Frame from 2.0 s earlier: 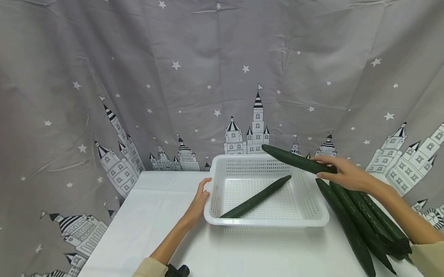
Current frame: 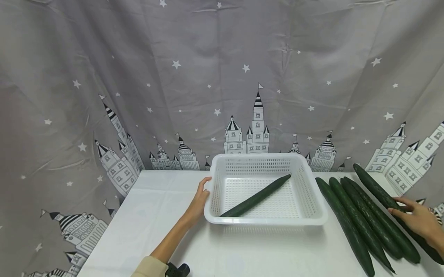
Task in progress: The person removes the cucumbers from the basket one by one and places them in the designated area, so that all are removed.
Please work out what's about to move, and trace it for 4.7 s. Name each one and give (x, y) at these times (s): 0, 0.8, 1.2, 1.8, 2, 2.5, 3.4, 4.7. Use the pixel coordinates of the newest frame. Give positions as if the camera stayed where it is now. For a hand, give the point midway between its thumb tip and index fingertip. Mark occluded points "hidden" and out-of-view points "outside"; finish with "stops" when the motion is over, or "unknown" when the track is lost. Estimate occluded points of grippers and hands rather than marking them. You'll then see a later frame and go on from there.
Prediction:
right hand: (384, 202) (379, 206) (379, 208) (377, 204) (363, 194) (304, 188) (261, 192) (254, 195)

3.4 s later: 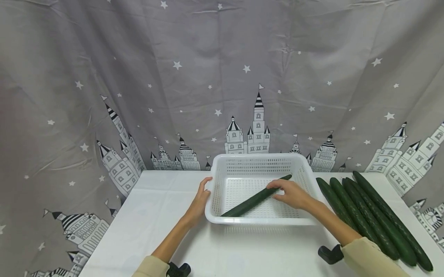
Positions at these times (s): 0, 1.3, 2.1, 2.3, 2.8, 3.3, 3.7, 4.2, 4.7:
long dark green cucumber: (257, 199) (258, 198) (258, 187) (259, 182) (271, 169) (316, 163) (353, 168) (392, 180) (406, 196)
right hand: (261, 192) (255, 195) (259, 183) (261, 178) (276, 168) (316, 168) (352, 173) (387, 183) (399, 191)

